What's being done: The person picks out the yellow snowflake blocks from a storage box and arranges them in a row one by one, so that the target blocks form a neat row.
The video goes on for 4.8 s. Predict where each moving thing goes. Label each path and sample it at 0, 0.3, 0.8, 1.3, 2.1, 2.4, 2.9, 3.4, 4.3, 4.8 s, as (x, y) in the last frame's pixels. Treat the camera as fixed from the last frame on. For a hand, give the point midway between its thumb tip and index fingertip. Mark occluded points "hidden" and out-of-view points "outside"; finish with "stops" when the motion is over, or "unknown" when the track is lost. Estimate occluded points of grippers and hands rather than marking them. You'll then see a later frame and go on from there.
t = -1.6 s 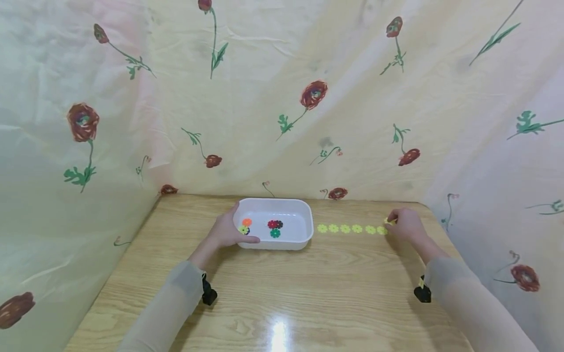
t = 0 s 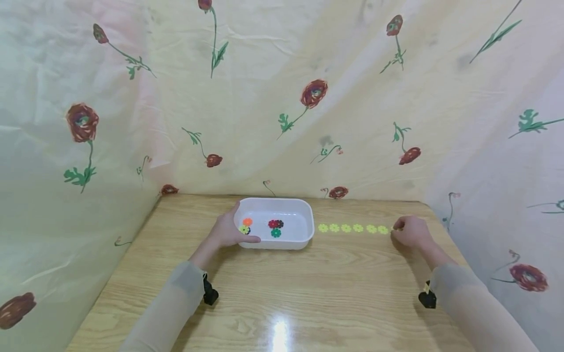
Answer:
right hand: (404, 232) (405, 220) (384, 196) (350, 190) (307, 193) (294, 198) (279, 209) (263, 219) (253, 229) (252, 232)

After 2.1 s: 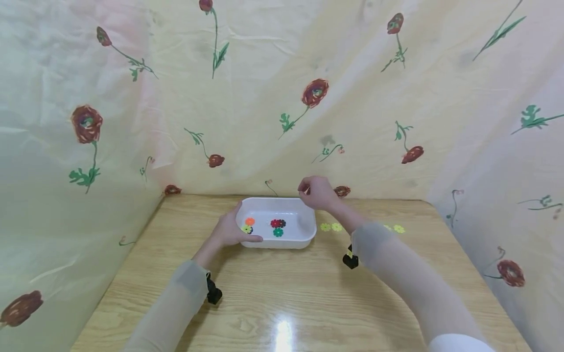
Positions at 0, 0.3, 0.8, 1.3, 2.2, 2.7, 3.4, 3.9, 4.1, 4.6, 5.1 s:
yellow snowflake block: (247, 229) (247, 229) (247, 229) (247, 229) (247, 229) (246, 229) (256, 221) (279, 207) (286, 204) (307, 198) (331, 197)
right hand: (309, 193) (296, 197) (281, 208) (265, 218) (256, 229) (254, 232) (262, 225) (285, 211) (292, 207) (314, 201) (338, 199)

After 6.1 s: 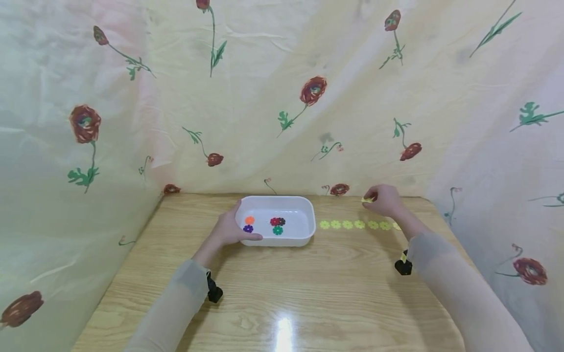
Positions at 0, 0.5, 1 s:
yellow snowflake block: (368, 200) (382, 205) (397, 210)
right hand: (374, 203) (389, 207) (403, 211)

